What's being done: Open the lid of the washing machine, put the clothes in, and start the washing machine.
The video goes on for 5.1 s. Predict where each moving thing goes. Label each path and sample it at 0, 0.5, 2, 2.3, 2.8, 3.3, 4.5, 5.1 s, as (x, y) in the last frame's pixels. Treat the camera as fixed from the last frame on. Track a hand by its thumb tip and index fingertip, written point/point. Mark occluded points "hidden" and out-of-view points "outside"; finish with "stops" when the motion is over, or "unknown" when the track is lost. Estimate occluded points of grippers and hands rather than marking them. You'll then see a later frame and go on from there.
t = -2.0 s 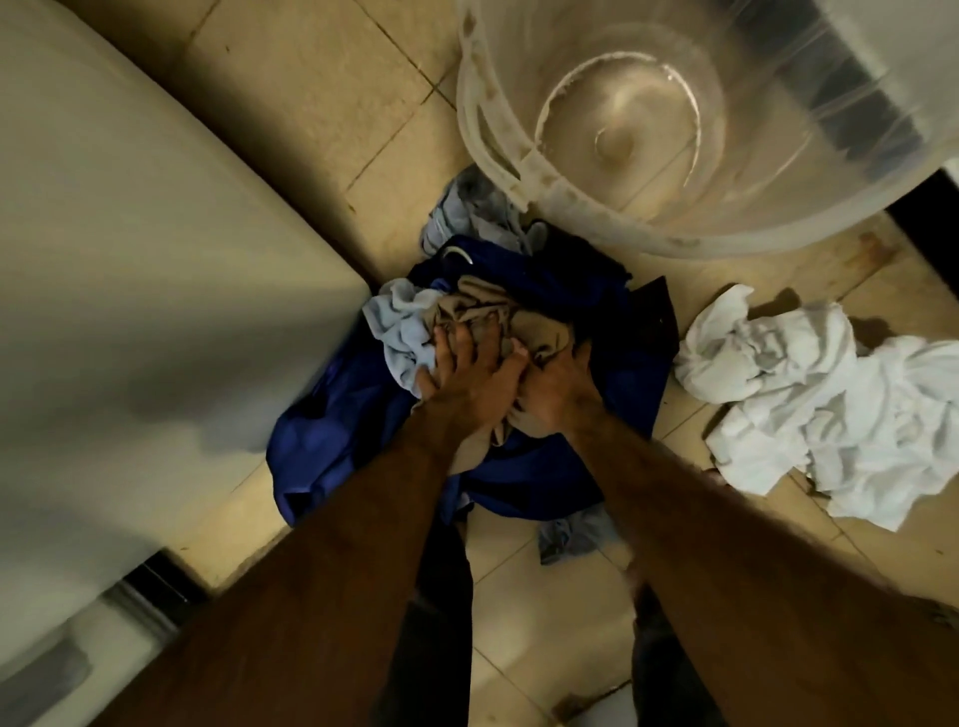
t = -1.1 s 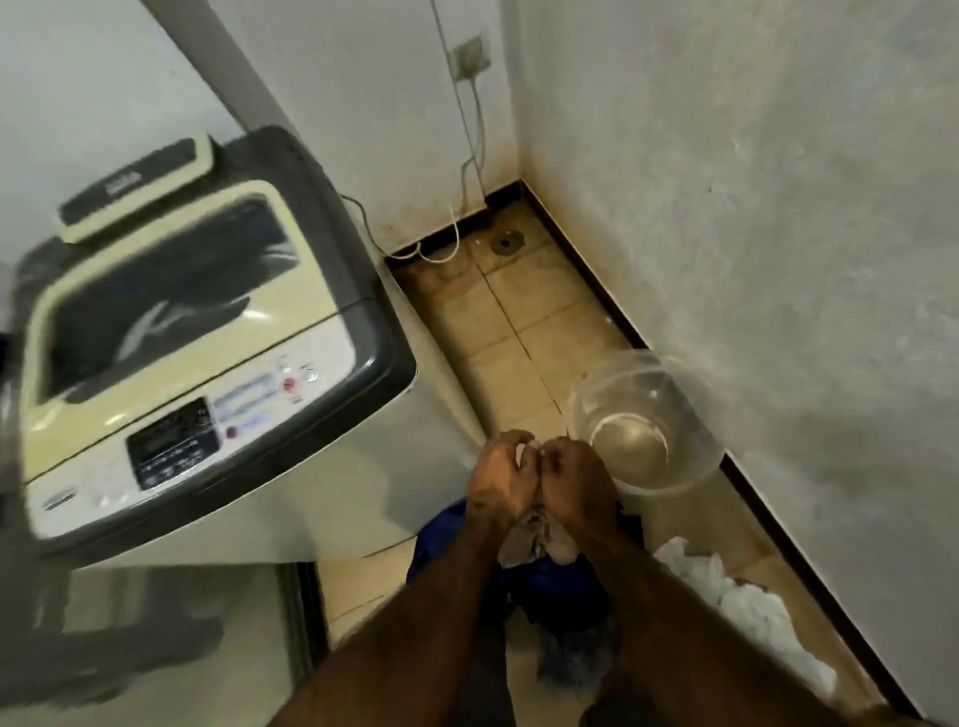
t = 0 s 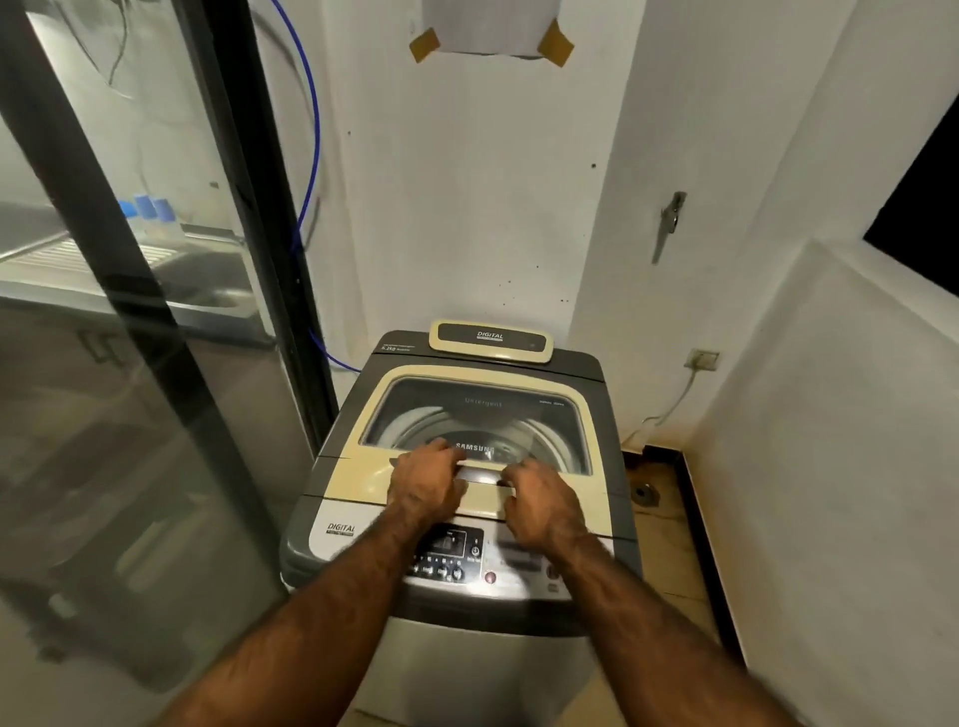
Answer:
washing machine lid: (474, 432) (476, 429) (497, 309) (495, 309) (494, 304) (502, 318) stops
left hand: (468, 480)/(468, 462) (466, 481)/(461, 470) (493, 269)/(491, 264) (494, 261)/(490, 254) (518, 254)/(510, 240) (761, 623)/(765, 608) outside outside
right hand: (511, 499)/(503, 478) (502, 483)/(498, 478) (516, 265)/(522, 266) (517, 257)/(521, 260) (560, 311)/(565, 292) (795, 635)/(789, 630) outside outside

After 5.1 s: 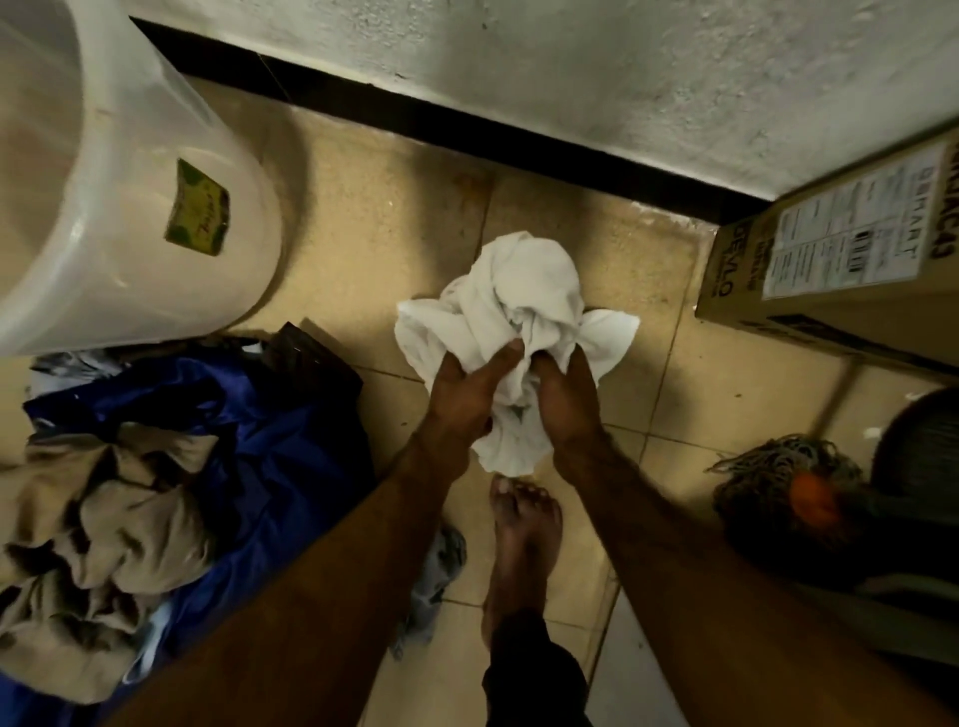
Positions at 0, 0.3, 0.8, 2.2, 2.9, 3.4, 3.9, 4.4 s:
bundle of white clothes: (514, 337) (527, 306) hidden hidden hidden hidden hidden hidden
left hand: (523, 340)/(494, 325) (535, 331)/(491, 299) unknown
right hand: (536, 343)/(541, 327) (558, 320)/(563, 291) unknown

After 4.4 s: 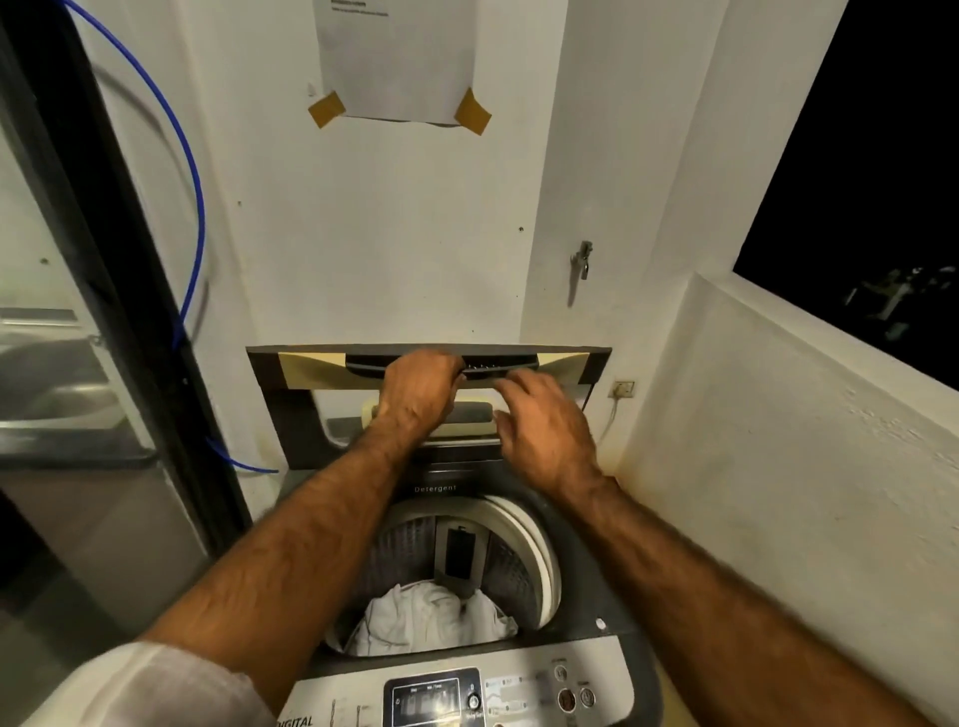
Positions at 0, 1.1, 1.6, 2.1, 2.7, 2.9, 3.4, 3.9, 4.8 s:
washing machine lid: (435, 405) (437, 533) stops
left hand: (466, 376)/(459, 371) (481, 606)/(473, 601) (476, 594)/(473, 591) (471, 594)/(473, 585) (472, 591)/(473, 581) stops
right hand: (498, 417)/(496, 378) (492, 603)/(488, 610) (487, 599)/(483, 590) (596, 696)/(613, 641) (592, 691)/(611, 639) (574, 692)/(613, 638) (563, 689)/(612, 633) (487, 717)/(595, 634) (487, 690)/(587, 625)

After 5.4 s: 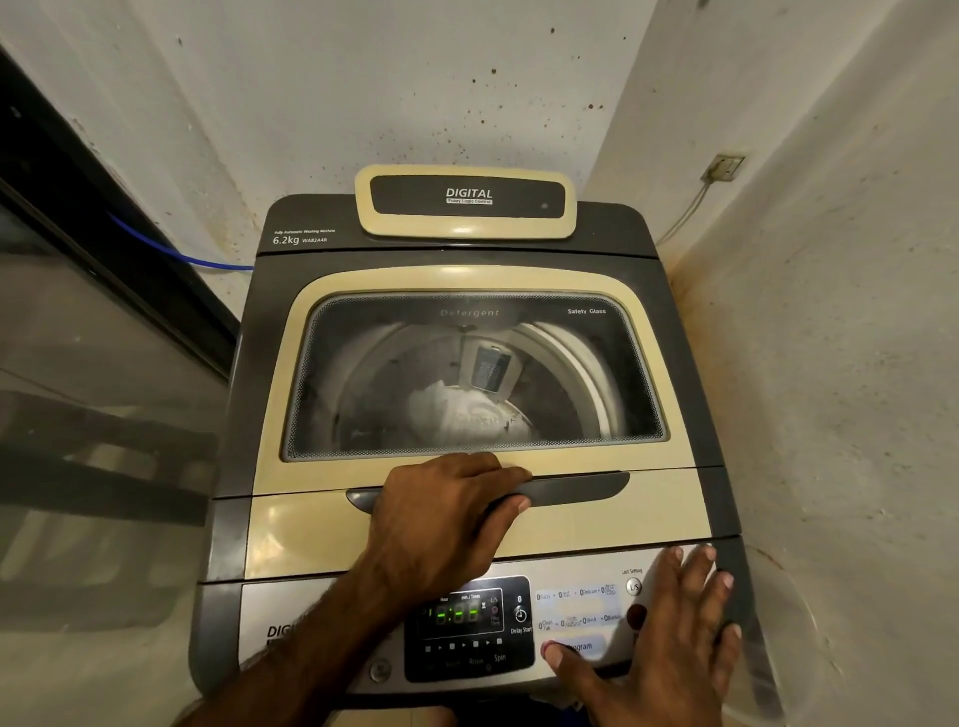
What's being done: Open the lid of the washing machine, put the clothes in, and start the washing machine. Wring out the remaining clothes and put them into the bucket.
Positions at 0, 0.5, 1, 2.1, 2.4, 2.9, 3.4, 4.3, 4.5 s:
left hand: (526, 493)/(530, 472) (526, 492)/(530, 471) (527, 493)/(530, 469) (527, 494)/(529, 468) (526, 493)/(529, 470) (524, 494)/(528, 473) (531, 504)/(528, 474) outside outside
right hand: (541, 626)/(660, 538) (543, 632)/(663, 537) (537, 631)/(652, 543) (676, 612)/(685, 556) (674, 619)/(686, 562) (673, 618)/(685, 561) (680, 623)/(683, 570) outside outside

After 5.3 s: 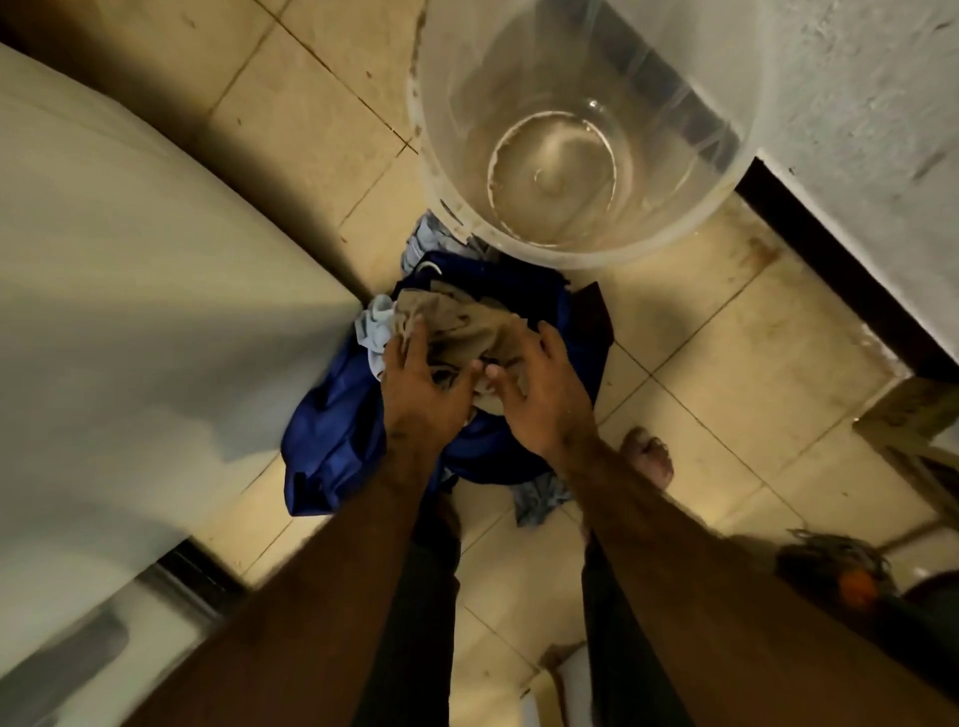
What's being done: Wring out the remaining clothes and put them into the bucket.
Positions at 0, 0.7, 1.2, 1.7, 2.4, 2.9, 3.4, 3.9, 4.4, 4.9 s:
beige garment: (462, 342) (464, 360) (511, 378) (577, 246) (550, 151) stops
light blue and navy shirt: (376, 330) (376, 330) (376, 330) (376, 330) (376, 330) (445, 360) (482, 359) (517, 446) (547, 357) (577, 270)
left hand: (483, 360)/(424, 323) (466, 334)/(450, 328) unknown
right hand: (489, 366)/(511, 319) (508, 342)/(496, 323) (542, 319)/(513, 323) (590, 155)/(566, 185) (511, 310)/(507, 314) (489, 394)/(497, 398) (485, 336)/(506, 333) (544, 390)/(522, 371) unknown

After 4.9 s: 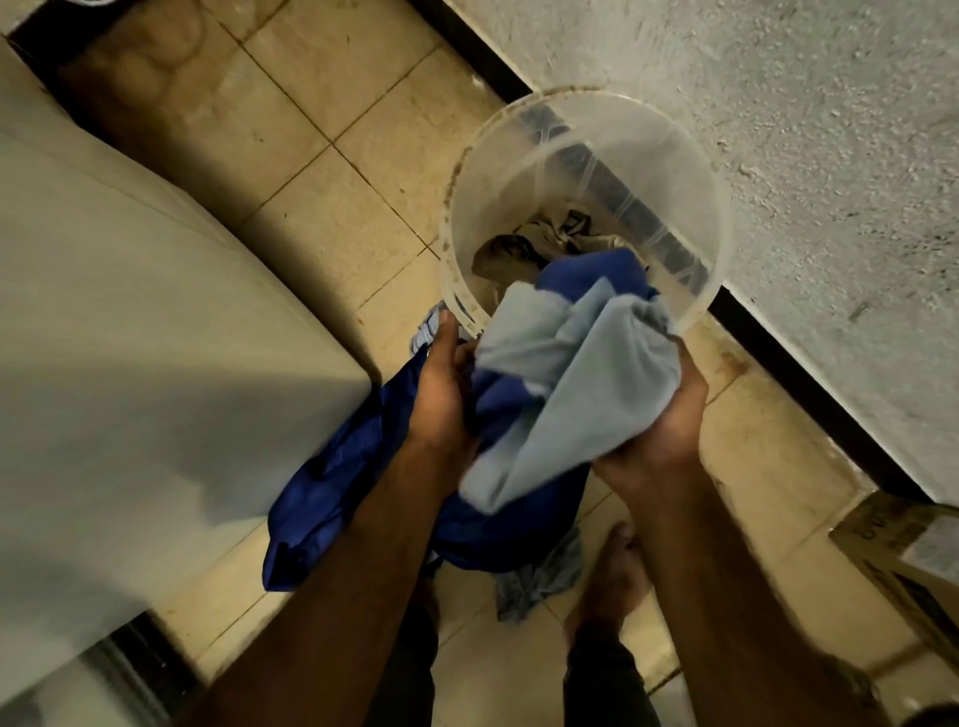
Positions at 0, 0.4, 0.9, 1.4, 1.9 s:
light blue and navy shirt: (569, 367) (564, 257) stops
dark blue curtain with eyelet: (412, 472) (412, 472) (412, 472) (412, 472) (415, 508)
left hand: (451, 316)/(506, 332) (491, 376)/(503, 394) (413, 523)/(384, 471) (434, 539)/(361, 477) (391, 494)/(387, 483)
right hand: (661, 309)/(615, 293) (605, 298)/(579, 319) (529, 453)/(517, 467) (518, 472)/(514, 481) (469, 488)/(469, 496)

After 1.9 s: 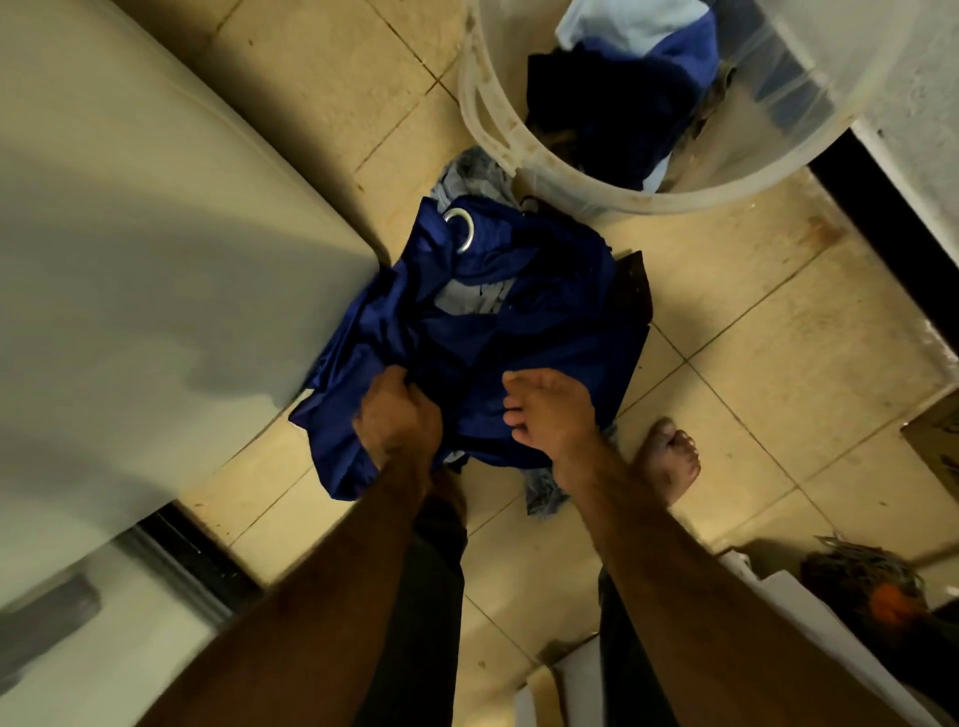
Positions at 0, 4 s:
dark blue curtain with eyelet: (465, 352) outside
left hand: (409, 387)/(404, 375) (766, 147)/(740, 206)
right hand: (502, 376)/(503, 386) (802, 56)/(738, 77)

